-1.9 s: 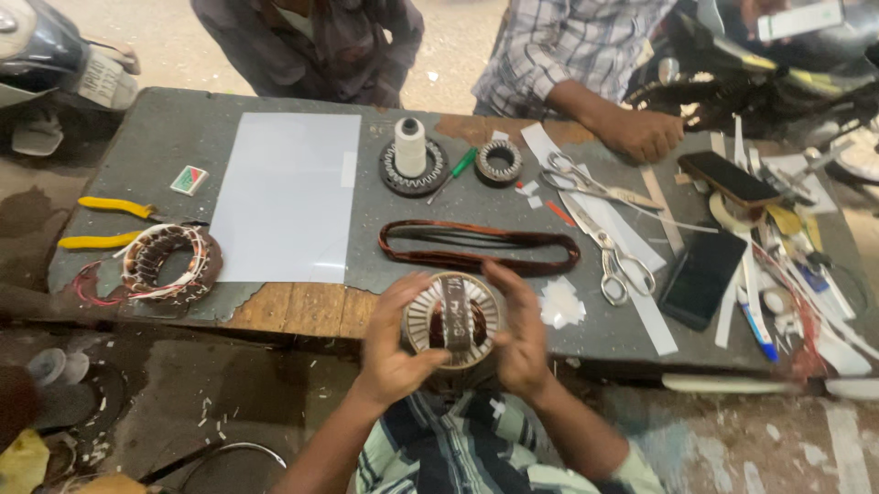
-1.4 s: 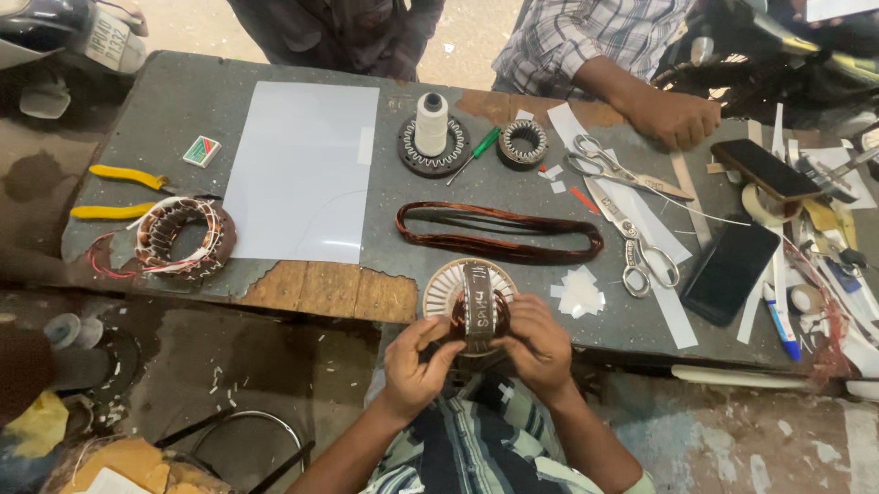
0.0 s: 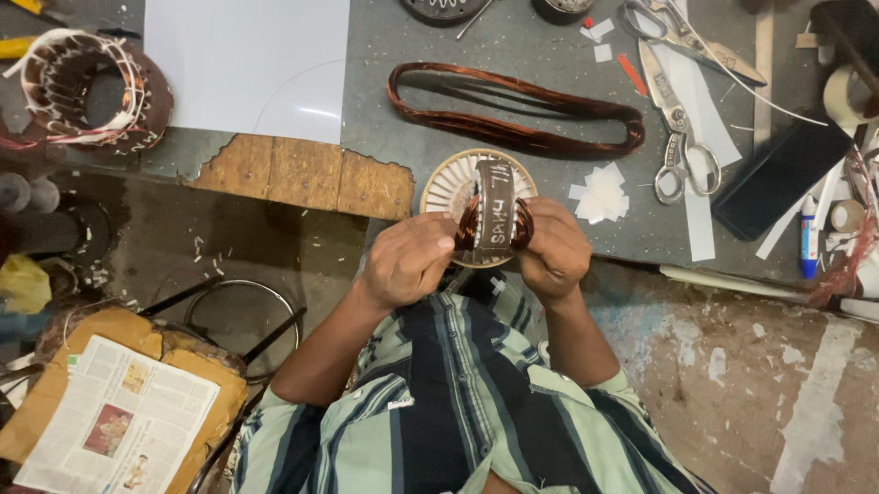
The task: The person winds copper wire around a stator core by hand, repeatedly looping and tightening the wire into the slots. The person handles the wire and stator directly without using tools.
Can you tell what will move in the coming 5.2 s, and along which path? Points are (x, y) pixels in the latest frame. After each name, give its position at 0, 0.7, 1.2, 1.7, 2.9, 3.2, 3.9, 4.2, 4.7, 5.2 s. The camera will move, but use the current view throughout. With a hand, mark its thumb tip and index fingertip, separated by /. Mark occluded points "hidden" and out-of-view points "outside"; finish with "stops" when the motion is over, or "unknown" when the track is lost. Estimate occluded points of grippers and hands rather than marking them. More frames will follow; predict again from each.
brown stator core with white lettering: (493, 213) (495, 205) (466, 217) (457, 212) (464, 217) (469, 215) (502, 209) (504, 212) (507, 212) (504, 203)
left hand: (451, 244)/(443, 237) (454, 258)/(426, 197) (442, 263)/(415, 173) (426, 264)/(383, 174) (428, 269)/(372, 197) (437, 269)/(380, 199) (471, 259)/(427, 187) (476, 261)/(433, 190) (471, 260)/(438, 193) (387, 181)/(387, 145)
right hand: (508, 231)/(511, 229) (554, 231)/(549, 210) (515, 223)/(505, 198) (460, 280)/(479, 222) (473, 289)/(481, 240) (456, 281)/(478, 253) (507, 257)/(514, 260) (493, 270)/(516, 254) (496, 261)/(514, 249) (618, 161)/(610, 152)

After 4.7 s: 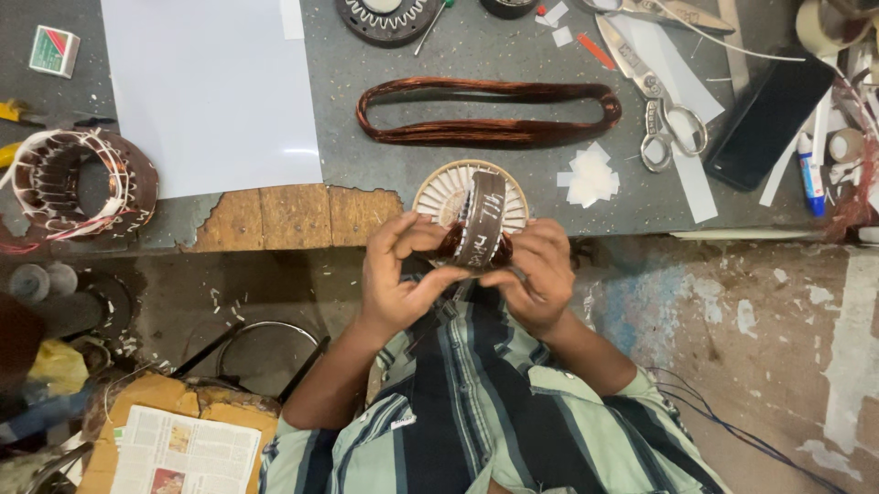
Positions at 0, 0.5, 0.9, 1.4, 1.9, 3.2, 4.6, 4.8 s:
copper wire coil: (489, 110) (489, 110) (476, 92) (499, 87) (512, 91) (510, 90) (503, 97) (511, 95)
copper wire coil: (489, 114) (489, 114) (489, 114) (489, 114) (507, 105) (510, 114) (499, 111) (499, 111)
large steel tailor scissors: (652, 93) (652, 93) (652, 93) (652, 93) (660, 77) (566, 142) hidden (704, 170)
left hand: (459, 271)/(410, 213) (359, 211)/(349, 177) (439, 59)/(431, 44) (469, 70)/(471, 55) (458, 88)/(462, 67) (464, 93)/(482, 67) (476, 84)/(495, 58) (454, 81)/(474, 59)
right hand: (483, 269)/(499, 253) (585, 146)/(576, 137) (489, 82)/(488, 69) (561, 59)/(563, 38) (666, 128)/(684, 109) (561, 214)/(609, 192) (540, 93)/(517, 51) (614, 69)/(597, 52)

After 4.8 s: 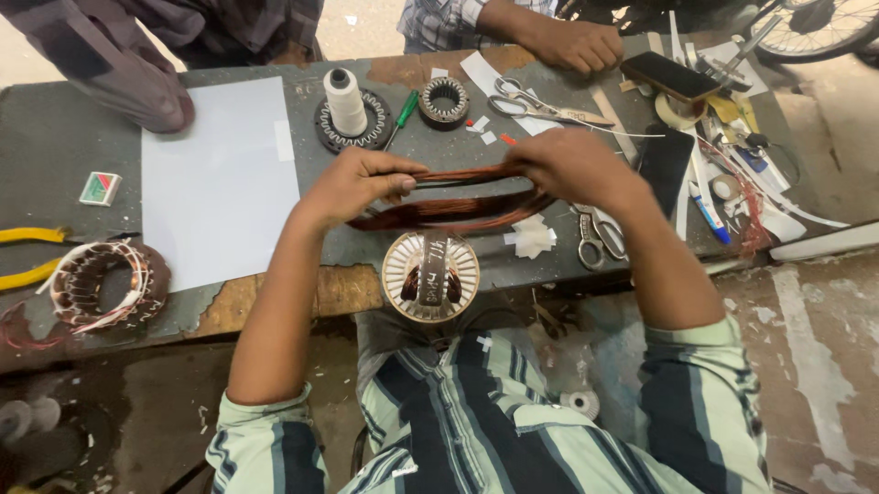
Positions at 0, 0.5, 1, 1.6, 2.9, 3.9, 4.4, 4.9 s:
copper wire coil: (456, 192) (462, 134) (422, 138) (429, 141) (362, 149) (408, 153) (415, 154) (407, 154)
left hand: (412, 184)/(425, 170) (337, 207)/(349, 178) (330, 257)/(342, 233) (305, 237)/(332, 242) (288, 251)/(305, 256) (317, 264)/(348, 265) (320, 264)/(353, 265) (313, 263)/(344, 264)
right hand: (522, 167)/(508, 158) (555, 20)/(551, 17) outside/(492, 0) outside (521, 210)/(514, 210) (556, 174)/(555, 167) (545, 219)/(550, 204) (529, 203)/(540, 201)

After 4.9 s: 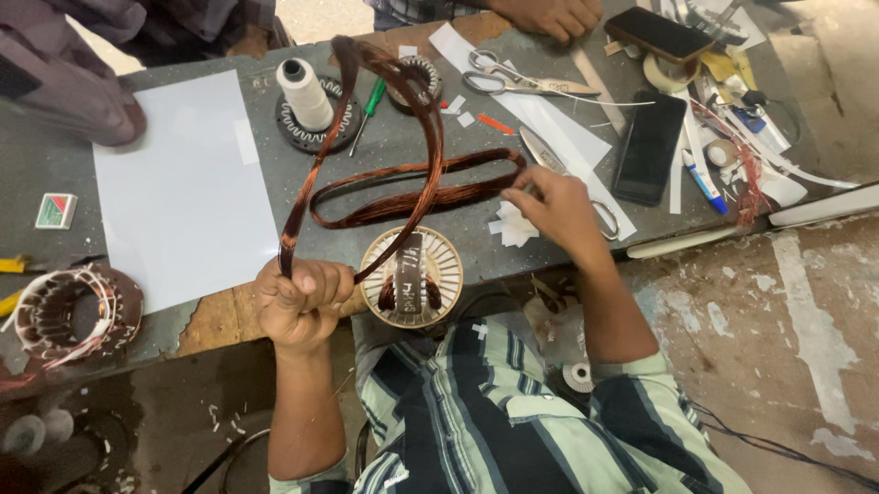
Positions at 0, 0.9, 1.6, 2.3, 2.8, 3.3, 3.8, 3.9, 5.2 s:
copper wire coil: (365, 162) (340, 170) (357, 175) (384, 156) (369, 137) (386, 104) (376, 120) (353, 154) (387, 186)
left hand: (275, 290)/(310, 287) (261, 301)/(295, 297) (267, 301)/(303, 295) (217, 269)/(246, 276) (280, 278)/(289, 224) (290, 255)/(307, 233) (257, 231)/(272, 208) (252, 239)/(264, 212) (259, 258)/(269, 241)
right hand: (510, 193)/(521, 190) (496, 256)/(494, 249) (433, 181)/(436, 115) (473, 18)/(428, 1) outside outside outside outside outside

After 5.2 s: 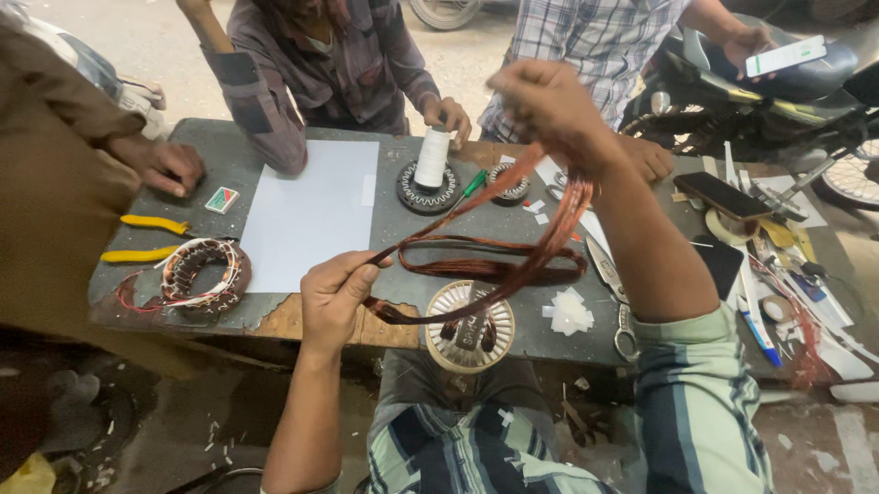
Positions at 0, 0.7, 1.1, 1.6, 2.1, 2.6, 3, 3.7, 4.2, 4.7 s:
copper wire coil: (488, 240) (373, 193) (328, 262) (347, 245) (393, 218) (427, 212) (419, 191) (425, 199) (429, 216) (438, 222)
left hand: (374, 267)/(383, 257) (333, 307)/(337, 298) (337, 337)/(341, 347) (319, 360)/(322, 392) (339, 335)/(339, 323) (358, 326)/(355, 309) (372, 286)/(367, 270) (387, 269)/(377, 248) (396, 270)/(388, 247) (395, 262)/(389, 243)
right hand: (496, 89)/(495, 97) (590, 319)/(584, 309) (666, 291)/(655, 315) (619, 297)/(619, 290) (689, 203)/(682, 212) (452, 338)/(418, 307) (419, 225)/(381, 203) (415, 213)/(408, 203) (423, 233)/(420, 230) (422, 215)/(415, 214)

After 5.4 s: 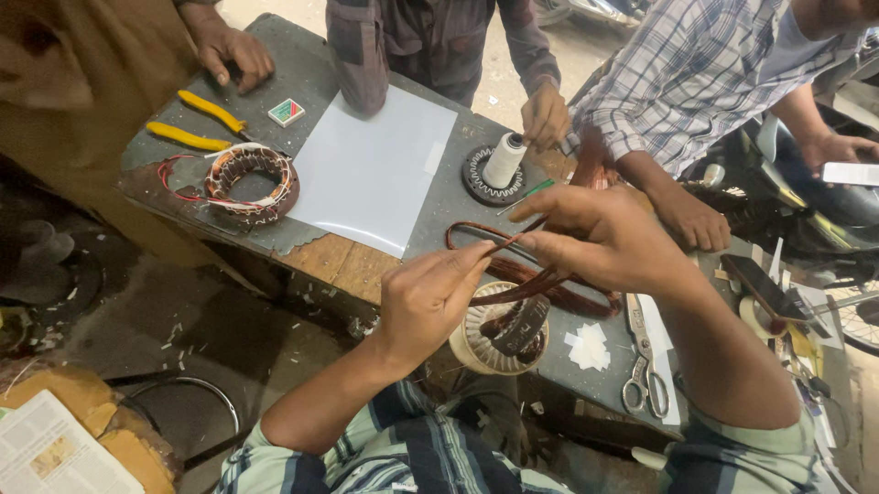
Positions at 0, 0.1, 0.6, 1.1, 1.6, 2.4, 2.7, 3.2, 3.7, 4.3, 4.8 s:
copper wire coil: (547, 226) (547, 232) (544, 230) (536, 230) (541, 223) (498, 210) (501, 214) (517, 231) (538, 240) (554, 235) (574, 231)
left hand: (483, 264)/(485, 239) (485, 264)/(486, 240) (478, 263)/(491, 255) (480, 264)/(480, 241) (477, 258)/(475, 241) (450, 241)/(446, 223) (447, 236)/(443, 221) (438, 238)/(440, 220) (435, 243)/(443, 230) (387, 231)/(401, 221) (365, 317)/(377, 318)
right hand: (531, 243)/(519, 223) (523, 246)/(514, 230) (515, 244)/(512, 228) (520, 238)/(516, 225) (501, 259)/(496, 235) (508, 420)/(503, 394) (528, 407)/(534, 377) (535, 185)/(500, 166) (651, 185)/(610, 171) (692, 157)/(666, 160) (758, 132)/(726, 154)

